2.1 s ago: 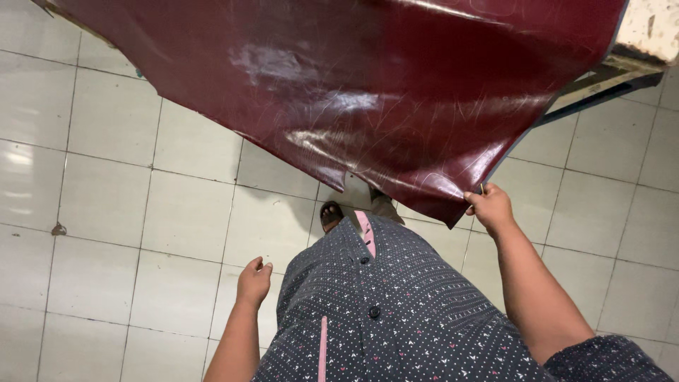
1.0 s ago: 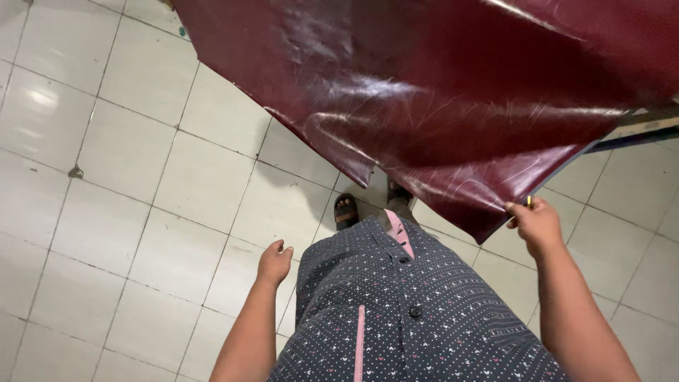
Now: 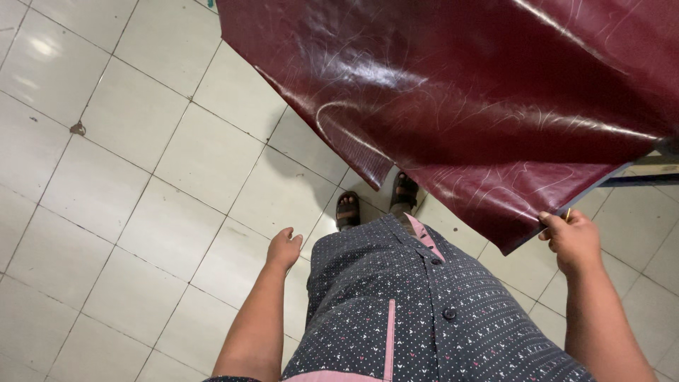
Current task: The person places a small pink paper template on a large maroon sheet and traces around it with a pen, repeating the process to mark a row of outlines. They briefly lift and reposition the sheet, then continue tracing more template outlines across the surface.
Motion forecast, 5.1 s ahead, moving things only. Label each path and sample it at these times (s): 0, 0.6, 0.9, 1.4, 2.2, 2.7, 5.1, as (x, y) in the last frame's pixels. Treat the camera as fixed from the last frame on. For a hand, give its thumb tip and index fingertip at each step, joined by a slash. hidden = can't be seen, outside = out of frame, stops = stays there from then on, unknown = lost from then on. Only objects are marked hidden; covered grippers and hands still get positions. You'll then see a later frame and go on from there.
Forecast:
large maroon leather sheet: (456, 90) (455, 91) (455, 90) (448, 89) (449, 84) (473, 13) outside
thin gold marking pen: (568, 214) (563, 214) (566, 218) (574, 220) (547, 234) (520, 229) hidden
left hand: (308, 224)/(294, 215) (309, 225)/(295, 216) (311, 224)/(298, 215) (317, 209)/(304, 200) (304, 216)/(291, 204) (270, 212)/(255, 200) (160, 43)/(146, 42)
right hand: (535, 201)/(538, 205) (531, 203)/(536, 209) (534, 206)/(538, 212) (542, 210)/(546, 215) (515, 222)/(521, 227) (500, 218)/(506, 220) unknown

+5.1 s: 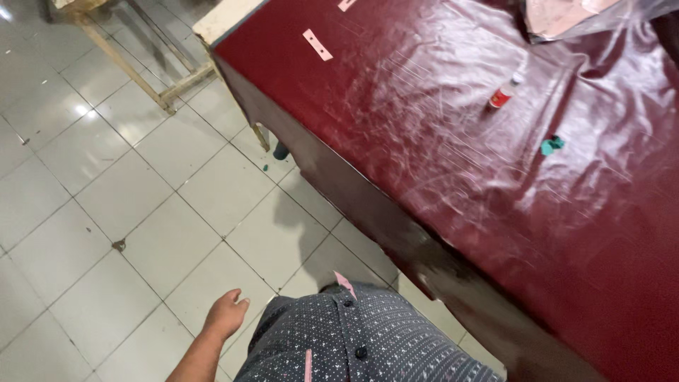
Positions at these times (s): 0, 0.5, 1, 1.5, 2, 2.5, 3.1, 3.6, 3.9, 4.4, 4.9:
thin gold marking pen: hidden (403, 180) (366, 84) (343, 93) (363, 61) hidden hidden hidden hidden hidden hidden
pink paper template with a long slot: (347, 3) (347, 3) (347, 3) (347, 3) (360, 11) (365, 20) stops
left hand: (256, 289)/(244, 277) (255, 225)/(244, 221) (247, 72)/(249, 70) (303, 3)/outside (346, 11)/outside (348, 18)/(362, 3) (350, 14)/(361, 5) stops
right hand: outside/(551, 364) (403, 184)/(402, 179) (359, 86)/(363, 82) (335, 95)/(344, 92) (357, 60)/(363, 57) (355, 23)/(367, 10) stops

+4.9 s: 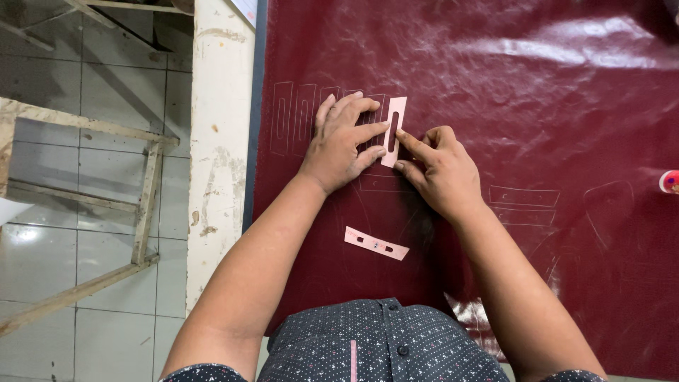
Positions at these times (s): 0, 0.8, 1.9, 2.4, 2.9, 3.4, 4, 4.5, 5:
thin gold marking pen: hidden hidden (400, 98) (423, 96) (415, 173) (400, 171) (418, 135) (413, 141) (422, 133)
left hand: (383, 153)/(386, 129) (387, 156)/(392, 134) (382, 155)/(392, 139) (384, 155)/(397, 135) (390, 162)/(392, 151) (382, 178)/(391, 149) (392, 170)/(395, 114) stops
right hand: (398, 167)/(400, 133) (399, 169)/(401, 136) (404, 94)/(407, 89) (426, 97)/(426, 93) (417, 176)/(418, 172) (403, 176)/(404, 170) (413, 136)/(418, 132) (412, 143)/(417, 139) (414, 134)/(420, 132)

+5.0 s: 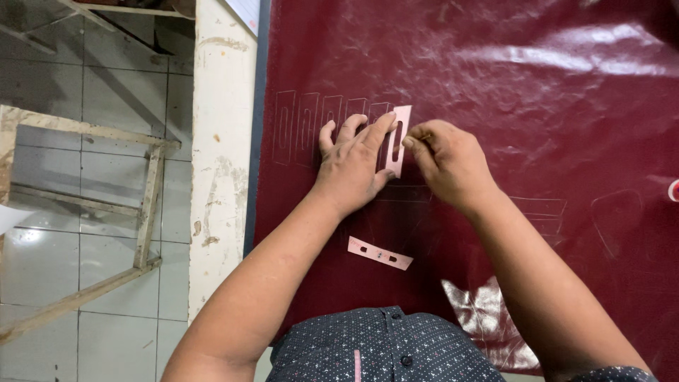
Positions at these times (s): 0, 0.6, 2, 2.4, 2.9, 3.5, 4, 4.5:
thin gold marking pen: (420, 138) (435, 166) (437, 169) (455, 121) (426, 123) (449, 104) (455, 120) (442, 148)
pink paper template with a long slot: (398, 141) (421, 143) stops
left hand: (394, 175)/(391, 113) (415, 180)/(415, 124) (410, 176)/(421, 150) (413, 178)/(420, 155) (413, 176)/(421, 155) (415, 173)/(420, 151) (417, 173)/(421, 155) (413, 177)/(417, 165)
right hand: (412, 139)/(418, 136) (424, 177)/(429, 141) (428, 179)/(428, 146) (451, 127)/(451, 120) (426, 125)/(432, 118) (448, 100)/(454, 96) (456, 125)/(459, 120) (444, 151)/(448, 146)

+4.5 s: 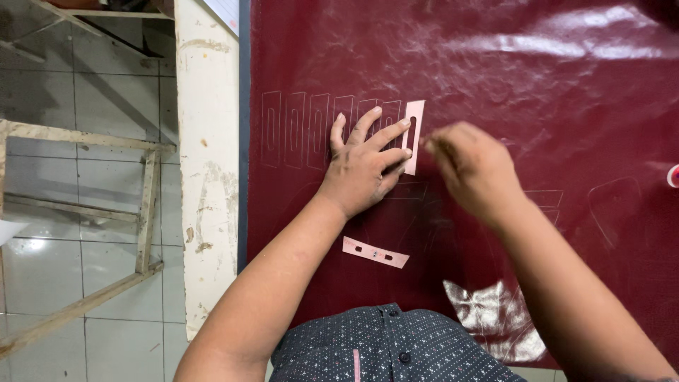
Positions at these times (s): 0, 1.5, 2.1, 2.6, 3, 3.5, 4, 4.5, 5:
thin gold marking pen: (429, 143) (433, 135) (429, 131) (455, 132) (457, 161) hidden hidden hidden hidden
pink paper template with a long slot: (412, 137) (411, 138) (411, 139) (411, 138) (434, 140) stops
left hand: (402, 174)/(405, 161) (408, 174)/(406, 121) (408, 174)/(407, 121) (407, 175)/(404, 121) (429, 179)/(433, 121) (410, 162)/(430, 143) (420, 168)/(431, 146) stops
right hand: (431, 146)/(435, 140) (428, 138)/(430, 133) (426, 134)/(431, 130) (440, 133)/(442, 132) (445, 172)/(449, 144) (439, 176)/(446, 142) stops

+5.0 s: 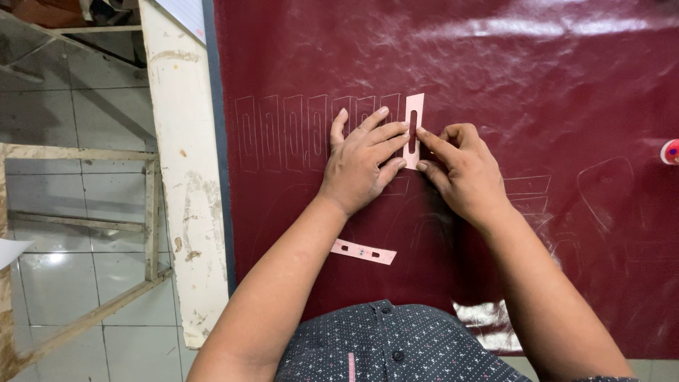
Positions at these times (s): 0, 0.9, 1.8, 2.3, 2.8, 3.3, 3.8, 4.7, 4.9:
thin gold marking pen: hidden hidden hidden (435, 143) (424, 116) (420, 92) (438, 92) (437, 173) (425, 172)
left hand: (402, 162)/(408, 137) (405, 165)/(411, 148) (404, 167)/(409, 147) (405, 167)/(409, 149) (407, 168)/(410, 152) (409, 168)/(410, 154) (410, 167)/(411, 154) (398, 168)/(410, 154) (400, 177)/(408, 154)
right hand: (420, 168)/(420, 132) (420, 169)/(420, 133) (421, 168)/(420, 131) (428, 150)/(426, 126) (416, 119)/(421, 112) (421, 92)/(425, 87) (440, 88)/(444, 84) (432, 177)/(436, 171) (423, 177)/(426, 171)

